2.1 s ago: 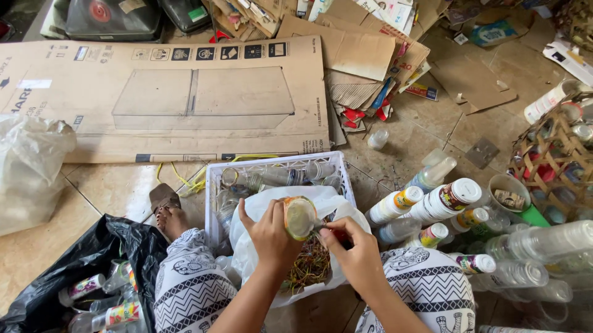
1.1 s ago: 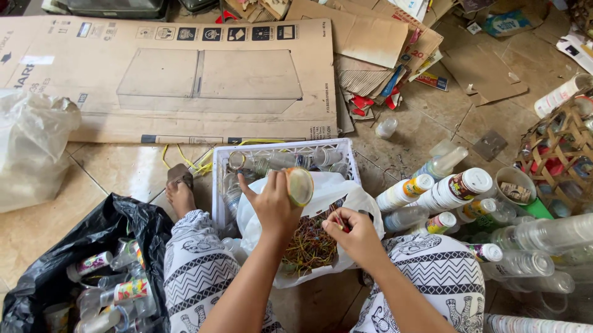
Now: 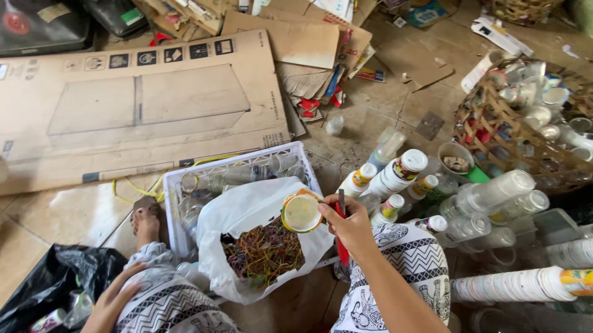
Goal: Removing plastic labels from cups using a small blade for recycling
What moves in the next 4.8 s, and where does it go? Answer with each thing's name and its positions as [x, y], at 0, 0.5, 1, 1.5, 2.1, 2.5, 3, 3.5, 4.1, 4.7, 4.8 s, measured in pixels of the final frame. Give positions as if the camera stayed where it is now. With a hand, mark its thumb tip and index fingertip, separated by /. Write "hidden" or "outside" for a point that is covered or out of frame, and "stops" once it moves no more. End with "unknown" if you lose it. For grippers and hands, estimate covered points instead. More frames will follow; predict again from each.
yellow-labelled plastic cup: [301, 211] [298, 209] [289, 225] [300, 240] [298, 240] [301, 246] [300, 238] [278, 242] [265, 240] stops
red-handled utility knife: [341, 231] [338, 237] [329, 224] [337, 241] [328, 238] [326, 243] [342, 252] [333, 253] [328, 228] stops
left hand: [142, 284]/[141, 263] [151, 211]/[142, 204] [249, 262]/[249, 238] [290, 245]/[288, 236] [287, 246]/[288, 239] [292, 251]/[292, 244] [316, 264]/[285, 214] [296, 255]/[266, 216] [282, 258]/[260, 217] stops
right hand: [323, 209]/[324, 206] [316, 206]/[320, 206] [311, 227]/[313, 222] [318, 245]/[320, 241] [312, 245]/[310, 240] [310, 249]/[310, 245] [322, 236]/[320, 231] [319, 236]/[309, 236] [297, 230]/[302, 228] [296, 232]/[301, 230] [294, 232]/[298, 231]

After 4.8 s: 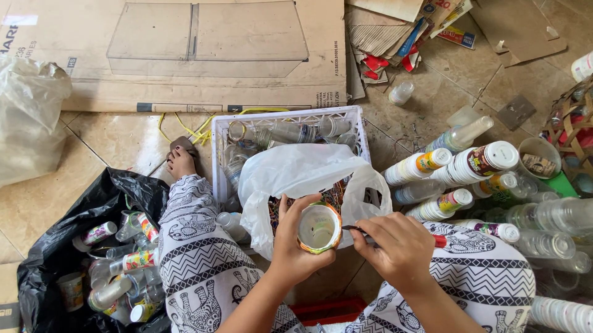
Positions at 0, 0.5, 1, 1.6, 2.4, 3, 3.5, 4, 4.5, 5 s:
red-handled utility knife: [395, 235] [397, 231] [396, 234] [395, 233] [392, 232] [387, 227] [367, 241] [364, 241] [362, 241] [387, 246]
left hand: [332, 250]/[321, 200] [338, 251]/[321, 208] [335, 249]/[318, 202] [332, 249]/[315, 194] [332, 249]/[316, 188] [322, 235]/[307, 184] [330, 236]/[304, 177] [333, 242]/[313, 182] [339, 241]/[319, 184] [332, 233]/[311, 182]
right hand: [354, 226]/[360, 226] [364, 222]/[369, 219] [361, 226]/[365, 223] [360, 225]/[366, 221] [353, 224]/[360, 221] [357, 217]/[361, 210] [351, 220]/[344, 239] [344, 220]/[363, 249] [346, 220]/[360, 250] [360, 226]/[351, 217]

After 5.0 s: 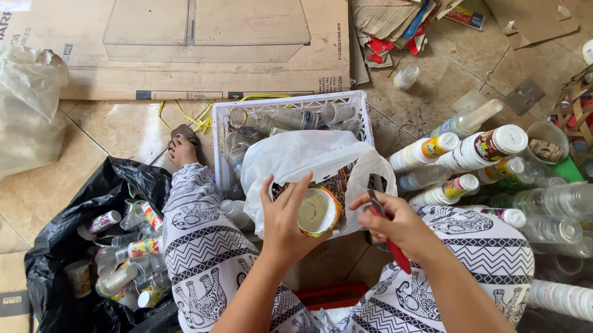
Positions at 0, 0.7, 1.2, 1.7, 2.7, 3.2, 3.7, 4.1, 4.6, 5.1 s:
yellow-labelled plastic cup: [318, 212] [324, 222] [323, 221] [320, 212] [330, 208] [332, 209] [336, 215] [332, 206] stops
red-handled utility knife: [389, 235] [377, 221] [375, 219] [362, 214] [359, 229] [365, 234] [368, 230] [363, 222] [363, 213] [362, 209]
left hand: [333, 222]/[311, 171] [334, 238]/[329, 183] [328, 235]/[327, 185] [332, 224]/[313, 173] [341, 214]/[321, 170] [344, 215]/[318, 172] [342, 217]/[320, 176] [340, 212]/[314, 173] [346, 213]/[312, 173] [337, 208]/[312, 173]
right hand: [362, 215]/[353, 206] [349, 219]/[344, 217] [350, 220]/[347, 210] [350, 203]/[341, 210] [356, 194]/[341, 206] [359, 194]/[345, 208] [360, 202]/[349, 208] [358, 207]/[350, 213] [355, 205]/[349, 207] [356, 201]/[348, 204]

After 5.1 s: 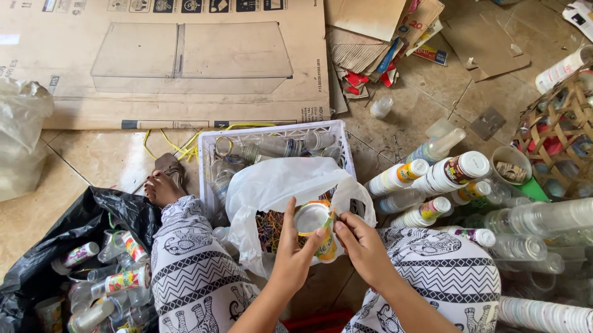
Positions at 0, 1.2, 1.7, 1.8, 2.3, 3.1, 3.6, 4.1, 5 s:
yellow-labelled plastic cup: [316, 228] [310, 226] [305, 233] [299, 235] [290, 239] [305, 237] [304, 231] [301, 230] [278, 256]
red-handled utility knife: [345, 233] [341, 227] [334, 231] [333, 230] [327, 232] [335, 235] [333, 233] [350, 249] [326, 252]
left hand: [320, 233]/[296, 199] [322, 233]/[287, 200] [320, 244]/[290, 203] [315, 245]/[284, 204] [300, 243]/[282, 206] [321, 241]/[297, 210] [326, 241]/[294, 207] [312, 247]/[287, 201] [287, 283]/[254, 226]
right hand: [339, 226]/[331, 228] [334, 225]/[328, 226] [329, 230]/[329, 237] [324, 230]/[322, 236] [329, 228]/[323, 239] [331, 231]/[324, 234] [333, 223]/[324, 229] [325, 238]/[328, 235] [304, 253]/[301, 243]

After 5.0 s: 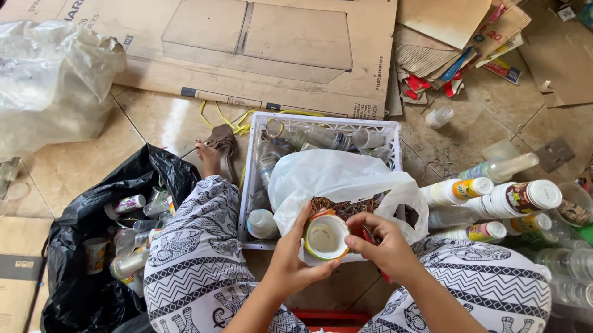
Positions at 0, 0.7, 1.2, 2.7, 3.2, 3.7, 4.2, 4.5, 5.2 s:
yellow-labelled plastic cup: [326, 237] [355, 229] [359, 211] [337, 208] [334, 206] [334, 203] [338, 202] [334, 201] [346, 199]
red-handled utility knife: [372, 243] [401, 236] [407, 239] [387, 261] [384, 243] [386, 238] [387, 234] [387, 234] [398, 247]
left hand: [334, 263]/[310, 203] [362, 236]/[346, 194] [360, 226]/[383, 222] [358, 246]/[348, 200] [357, 240]/[348, 206] [360, 236]/[347, 204] [359, 232]/[353, 207] [354, 229]/[349, 208] [359, 230]/[352, 203]
right hand: [350, 240]/[347, 230] [379, 232]/[376, 229] [386, 236]/[389, 228] [376, 230]/[361, 234] [372, 231]/[363, 232] [372, 232]/[368, 225] [373, 230]/[371, 226] [370, 229]/[367, 225] [380, 217]/[371, 226]

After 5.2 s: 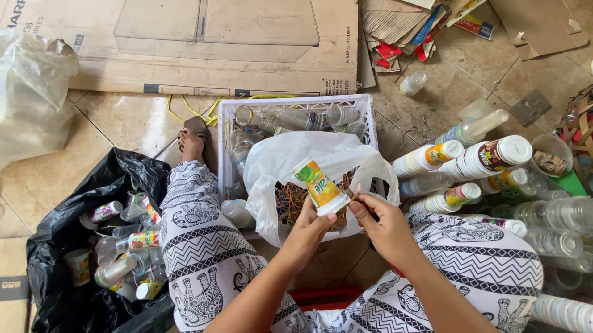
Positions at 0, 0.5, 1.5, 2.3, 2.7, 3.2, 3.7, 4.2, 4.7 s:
yellow-labelled plastic cup: [320, 187] [320, 187] [307, 188] [313, 185] [314, 185] [314, 185] [312, 186] stops
red-handled utility knife: [375, 229] [378, 244] [361, 215] [375, 238] [372, 233] [370, 230] [365, 225] [362, 212] [362, 210]
left hand: [335, 217]/[328, 189] [328, 214]/[328, 193] [338, 215]/[312, 186] [335, 212]/[325, 184] [333, 214]/[326, 190] [333, 213]/[324, 191] stops
right hand: [354, 201]/[347, 211] [354, 204]/[349, 208] [345, 215]/[348, 206] [353, 207]/[350, 200] [353, 207]/[352, 198] [351, 204]/[351, 196] [347, 205]/[348, 197] stops

